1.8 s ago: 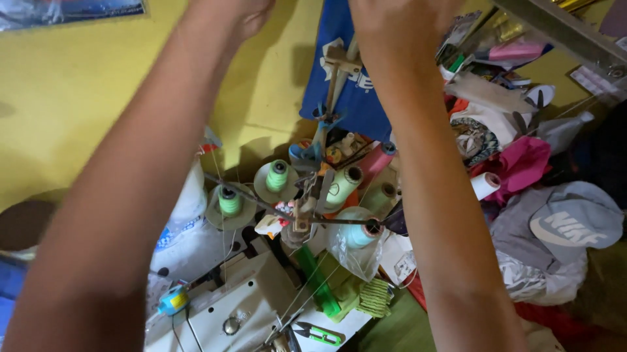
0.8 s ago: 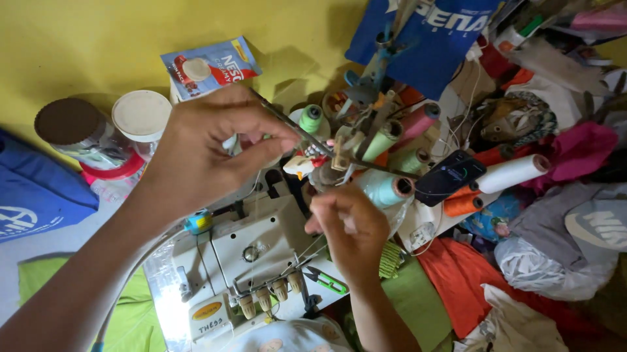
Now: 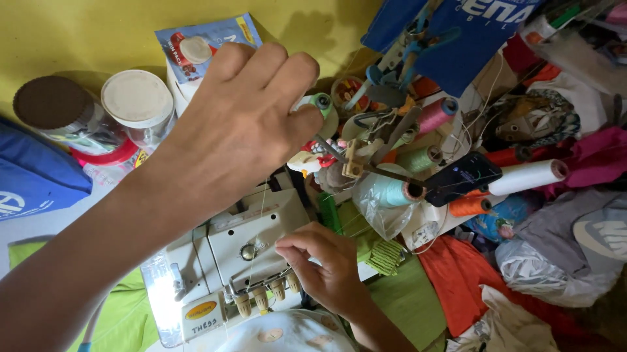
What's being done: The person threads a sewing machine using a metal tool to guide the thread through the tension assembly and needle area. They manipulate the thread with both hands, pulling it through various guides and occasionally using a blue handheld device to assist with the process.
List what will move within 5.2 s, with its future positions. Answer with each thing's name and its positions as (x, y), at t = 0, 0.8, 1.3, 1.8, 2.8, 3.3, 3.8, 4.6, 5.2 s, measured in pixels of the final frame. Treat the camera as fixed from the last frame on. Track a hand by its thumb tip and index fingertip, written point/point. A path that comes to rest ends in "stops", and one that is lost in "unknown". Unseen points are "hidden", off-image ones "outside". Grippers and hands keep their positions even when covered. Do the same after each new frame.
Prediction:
light green thread strand: (266, 210) (273, 187) (297, 149) (278, 192) (323, 111) (302, 104) (323, 107) (311, 118) (293, 136)
left hand: (298, 98)/(291, 125) (297, 104)/(284, 133) (305, 88)/(275, 128) (279, 154)/(290, 163) (303, 92)/(352, 115) (259, 74)/(269, 92) (302, 109)/(337, 117) (309, 104)/(308, 108) (285, 113)/(277, 119)
right hand: (279, 249)/(279, 247) (298, 199)/(303, 164) (301, 136)/(303, 132) (285, 214)/(281, 214) (285, 97)/(283, 109) (290, 117)/(291, 111) (304, 105)/(305, 106) (309, 133)/(308, 127) (295, 151)/(290, 145)

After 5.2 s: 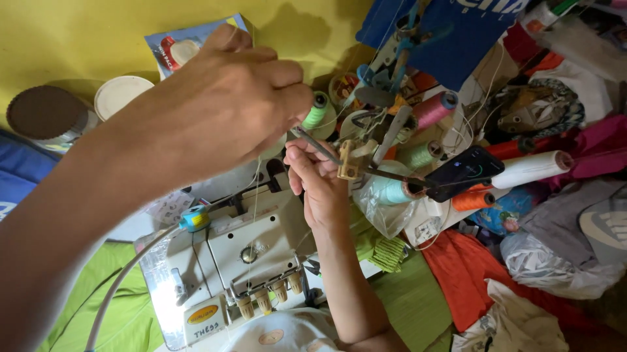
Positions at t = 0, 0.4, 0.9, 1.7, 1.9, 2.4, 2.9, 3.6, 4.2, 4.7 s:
light green thread strand: (293, 137) (293, 138) (296, 138) (297, 129) (291, 152) (289, 212) (281, 298) (281, 293) (276, 293) (274, 296)
left hand: (283, 115)/(276, 121) (293, 108)/(268, 123) (286, 120)/(276, 123) (282, 115)/(281, 123) (263, 92)/(270, 91) (271, 88)/(299, 105) (272, 307)/(279, 306) (253, 278)/(249, 281) stops
right hand: (295, 152)/(290, 146) (296, 152)/(289, 147) (297, 152)/(292, 145) (302, 138)/(295, 138) (289, 181)/(286, 180) (283, 274)/(285, 281) (283, 302)/(286, 307) (296, 306)/(295, 303) (288, 305)/(289, 300) (282, 305)/(282, 299)

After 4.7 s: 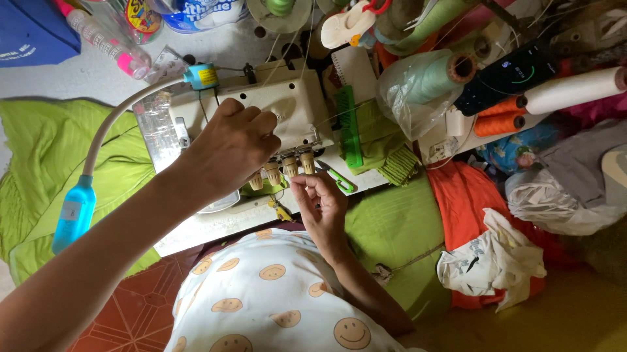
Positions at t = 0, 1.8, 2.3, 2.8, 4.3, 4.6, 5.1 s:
light green thread strand: (286, 174) hidden hidden hidden (300, 119) (297, 122) (296, 126)

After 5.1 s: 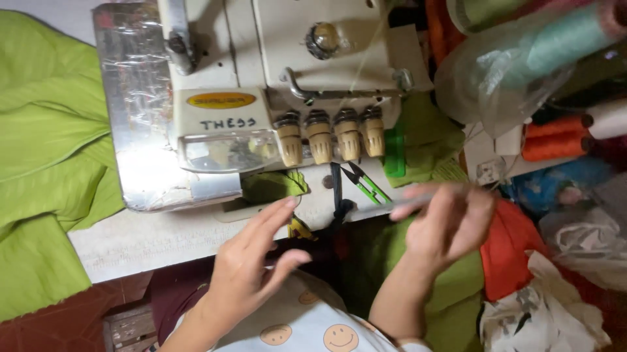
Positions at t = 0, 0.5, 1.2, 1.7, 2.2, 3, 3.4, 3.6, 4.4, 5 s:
metal tweezers: (407, 202) (367, 220) (381, 211) (373, 215) (368, 214) (389, 184) (405, 162) (390, 144) (392, 145) (394, 156)
light green thread strand: (361, 64) (364, 67) (308, 187) (304, 190) (304, 193) (364, 79) stops
left hand: (310, 259)/(295, 209) (319, 250)/(303, 216) (303, 186)/(311, 192) (301, 183)/(314, 185) (299, 182)/(310, 184) (270, 182)/(309, 176) (270, 210)/(294, 205) (277, 211)/(297, 209) stops
right hand: (440, 188)/(441, 187) (346, 227)/(337, 226) (373, 211)/(381, 206) (357, 210)/(363, 206) (354, 209)/(359, 206) (444, 196)/(447, 204) (399, 151)/(409, 156) (382, 135)/(393, 140) (379, 134)/(387, 139) (378, 142)/(386, 147)

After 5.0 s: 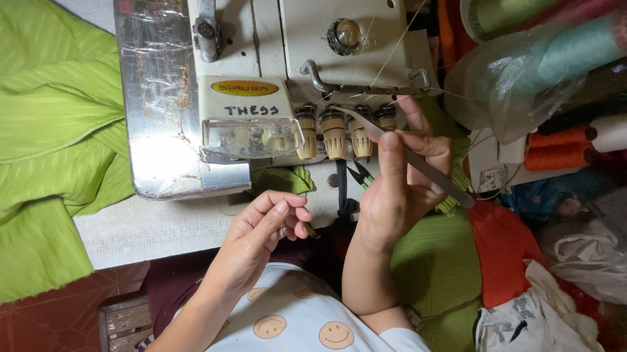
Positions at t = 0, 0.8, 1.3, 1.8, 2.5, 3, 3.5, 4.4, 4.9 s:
metal tweezers: (407, 154) (406, 162) (393, 195) (332, 241) (335, 227) (293, 233) (279, 179) (334, 229) (295, 187)
light green thread strand: (374, 83) (373, 84) (368, 91) (285, 173) (239, 155) (229, 165) (229, 176) (255, 156) (250, 161)
left hand: (284, 204)/(304, 205) (281, 202)/(301, 203) (285, 196)/(305, 197) (274, 169)/(310, 171) (202, 167)/(200, 171) (184, 187)/(183, 190) (192, 192)/(190, 203) (268, 209)/(271, 192) (265, 199)/(275, 189)
right hand: (392, 139)/(398, 145) (389, 145)/(398, 149) (371, 160)/(380, 169) (309, 215)/(315, 222) (312, 224)/(331, 223) (267, 225)/(287, 222) (258, 155)/(272, 162) (304, 217)/(308, 211) (276, 166)/(285, 168)

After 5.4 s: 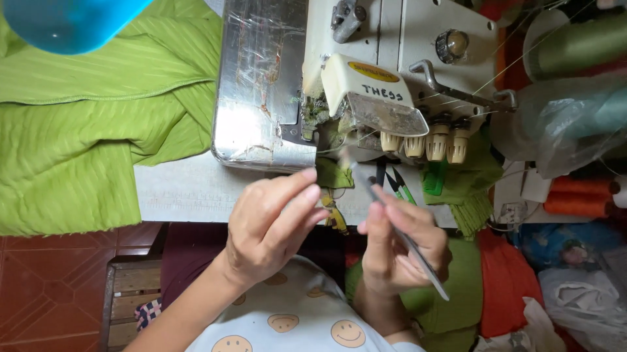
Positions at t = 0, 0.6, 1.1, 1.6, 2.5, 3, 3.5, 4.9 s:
metal tweezers: (402, 233) (354, 189) (350, 181) (347, 177) (357, 184) (407, 246) (360, 170) (470, 251)
light green thread strand: (331, 150) (340, 145) (329, 143) (329, 144) (331, 143) (333, 145) (339, 141) (359, 138)
left hand: (331, 204)/(332, 190) (322, 196)/(329, 180) (319, 208)/(322, 202) (319, 210)/(322, 202) (316, 212)/(322, 207) (332, 200)/(322, 187) (323, 208)/(326, 203) (369, 210)/(346, 181)
right hand: (373, 204)/(388, 207) (341, 178)/(353, 184) (338, 158)/(346, 164) (340, 155)/(346, 160) (347, 165)/(351, 163) (383, 240)/(385, 231) (360, 173)/(350, 170) (471, 247)/(476, 240)

